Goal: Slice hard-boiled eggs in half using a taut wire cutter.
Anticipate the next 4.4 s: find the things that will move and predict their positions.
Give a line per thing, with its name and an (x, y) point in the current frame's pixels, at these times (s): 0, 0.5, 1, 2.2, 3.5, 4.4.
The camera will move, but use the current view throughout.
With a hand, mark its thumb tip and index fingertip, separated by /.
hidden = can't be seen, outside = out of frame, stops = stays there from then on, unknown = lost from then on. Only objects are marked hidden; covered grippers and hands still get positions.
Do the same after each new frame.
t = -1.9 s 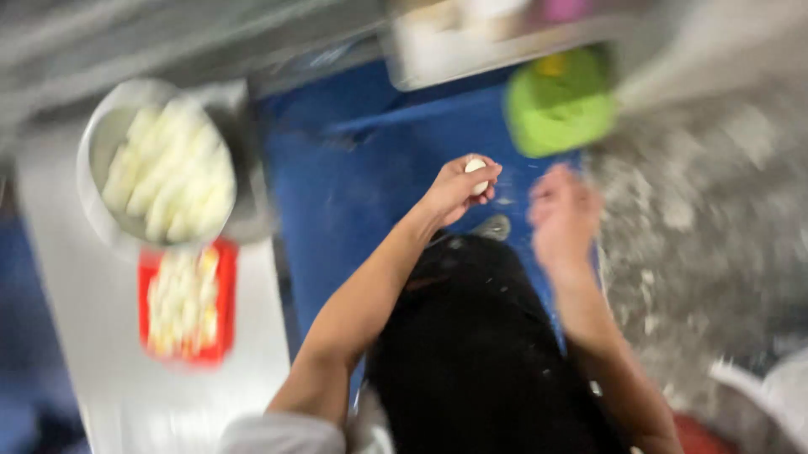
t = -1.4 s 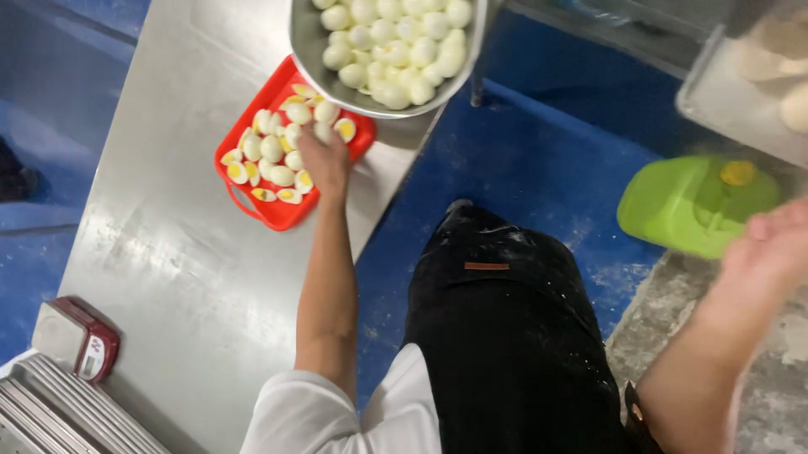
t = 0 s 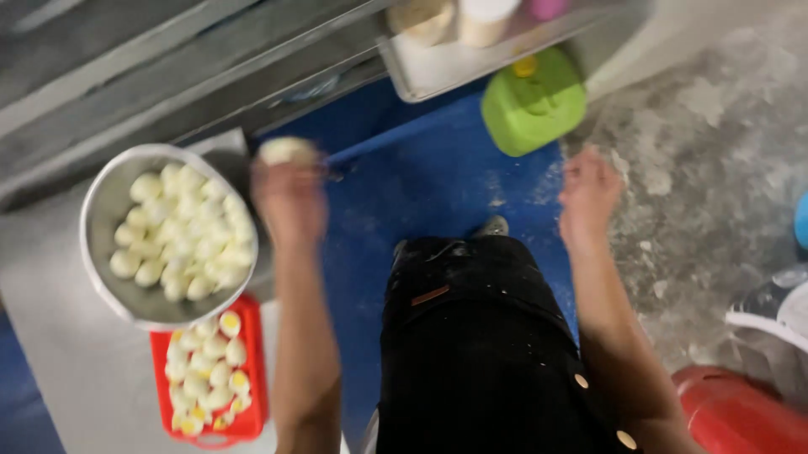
white cutting string: hidden hidden (695, 54) (675, 59) hidden hidden
peeled boiled egg: (287, 154) (671, 141) (697, 132) (635, 131) hidden hidden
left hand: (283, 158)/(283, 147) (667, 127)/(681, 124) (693, 107)/(709, 116) (638, 111)/(682, 105) (155, 307)/(135, 306) (470, 159)/(465, 135)
right hand: (592, 149)/(572, 167) (686, 175)/(655, 196) (680, 170)/(656, 194) (651, 166)/(627, 197) (574, 123)/(580, 129) (601, 170)/(586, 188)

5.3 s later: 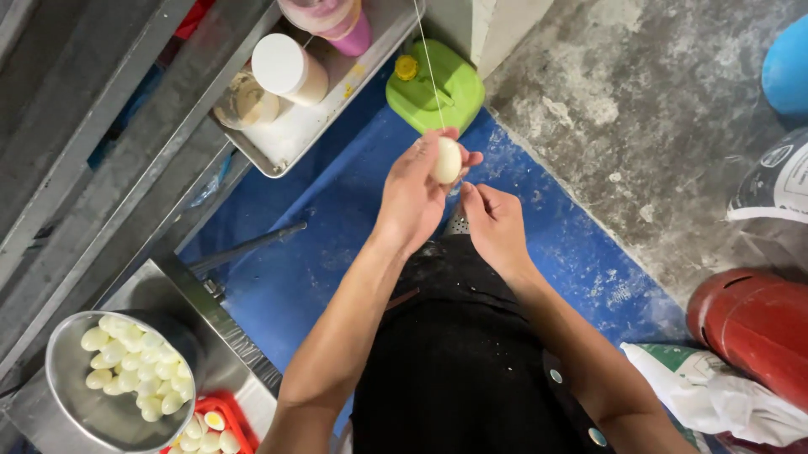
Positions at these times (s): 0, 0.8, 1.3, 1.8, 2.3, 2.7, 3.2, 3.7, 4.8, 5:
white cutting string: (432, 76) (430, 80) hidden hidden hidden hidden hidden (421, 99) (421, 94) (413, 115)
peeled boiled egg: (446, 160) (445, 172) (353, 235) hidden hidden hidden hidden hidden hidden hidden
peeled boiled egg: hidden hidden hidden hidden hidden (132, 387) (368, 191) (451, 178) (442, 178) (410, 197)
left hand: (427, 141)/(450, 133) (452, 147)/(464, 151) (354, 220)/(355, 220) outside (138, 377)/(112, 373) (132, 376)/(121, 382) (360, 190)/(366, 167) (431, 162)/(454, 153) (452, 155)/(466, 170) (405, 186)/(464, 165)
right hand: (467, 188)/(464, 213) (456, 194)/(449, 203) (390, 190)/(393, 208) (360, 140)/(361, 153) (384, 152)/(381, 160) (416, 186)/(415, 197) (446, 201)/(442, 214) (462, 212)/(454, 233) (454, 211)/(448, 233) (439, 214)/(437, 240)

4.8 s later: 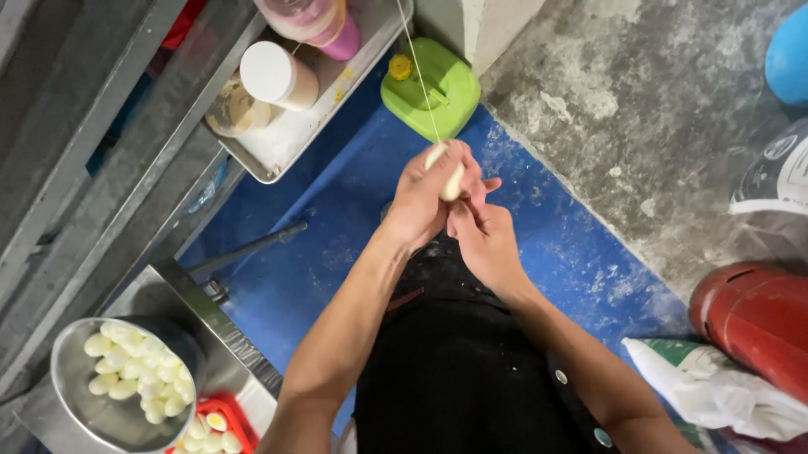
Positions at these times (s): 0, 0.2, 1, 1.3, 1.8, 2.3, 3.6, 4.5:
white cutting string: (422, 86) (414, 108) hidden hidden hidden hidden (408, 115) (408, 117)
peeled boiled egg: (444, 172) (412, 191) (233, 402) outside hidden hidden hidden hidden
left hand: (454, 148)/(468, 163) (406, 180)/(466, 158) (232, 392)/(219, 404) outside (178, 380)/(166, 375) (172, 382)/(154, 394) (417, 176)/(439, 168) (430, 177)/(450, 185)
right hand: (457, 204)/(451, 228) (441, 208)/(441, 235) (326, 151)/(335, 163) (358, 172)/(366, 177) (378, 165)/(378, 175) (380, 204)/(380, 218) (449, 217)/(448, 238) (434, 213)/(427, 222)

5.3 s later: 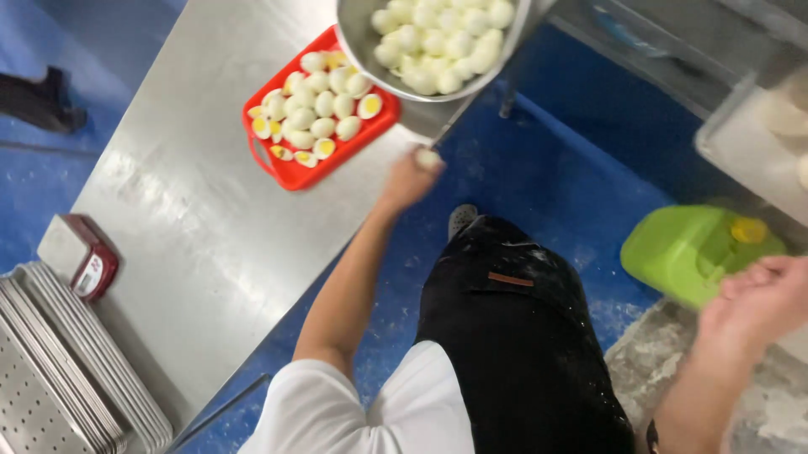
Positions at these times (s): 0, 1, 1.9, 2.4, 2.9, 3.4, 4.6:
peeled boiled egg: hidden hidden outside outside outside outside (281, 157)
left hand: (439, 163)/(424, 148) (403, 27)/(400, 10) outside outside outside outside (299, 152)/(280, 145)
right hand: (798, 261)/(776, 270) (762, 345)/(737, 348) outside/(765, 434) outside/(757, 433) (807, 441)/(751, 429) (802, 434)/(753, 418) (798, 244)/(774, 251)

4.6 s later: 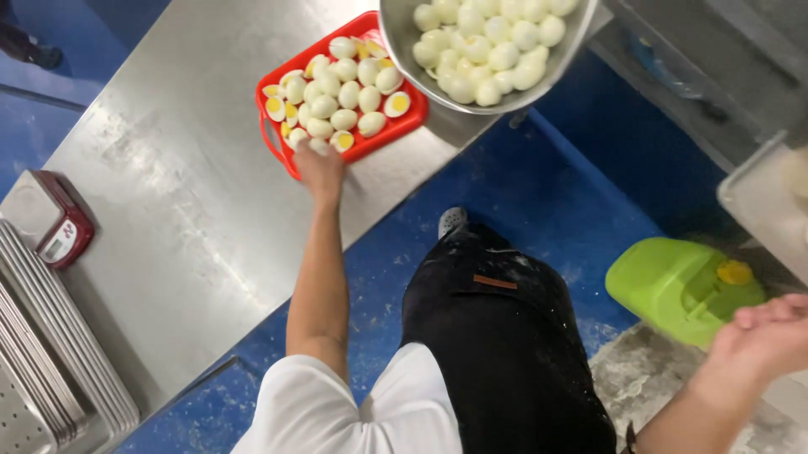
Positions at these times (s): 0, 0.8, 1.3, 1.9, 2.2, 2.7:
peeled boiled egg: hidden hidden hidden outside (708, 140) outside
left hand: (331, 142)/(311, 133) (437, 32)/(430, 7) (441, 11)/outside outside (715, 122)/(727, 138) outside
right hand: outside/(794, 306) (769, 389)/(749, 384) (745, 381)/(720, 380) (725, 389)/(707, 384) (729, 415)/(701, 404) outside

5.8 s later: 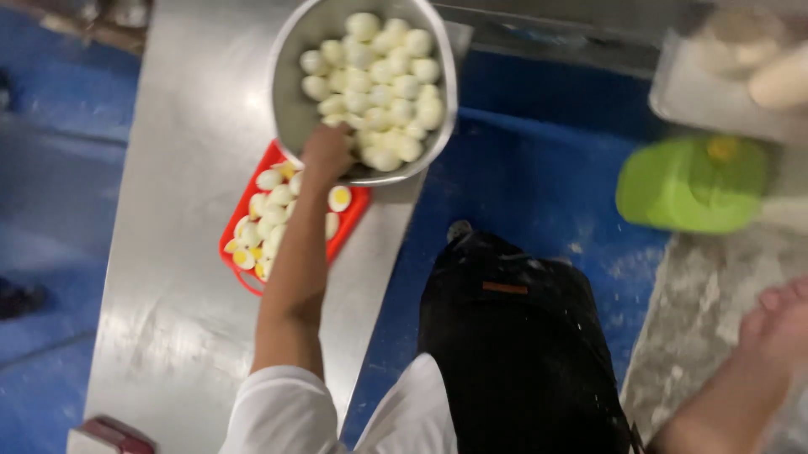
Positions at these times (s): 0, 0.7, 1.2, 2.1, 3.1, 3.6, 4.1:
peeled boiled egg: hidden (519, 94) outside outside (597, 221) (250, 248) hidden
left hand: (347, 154)/(345, 130) (509, 72)/(526, 78) outside outside (618, 217)/(608, 216) (267, 244)/(240, 245) (344, 144)/(338, 124)
right hand: (800, 288)/(799, 291) outside/(799, 333) outside outside outside unknown

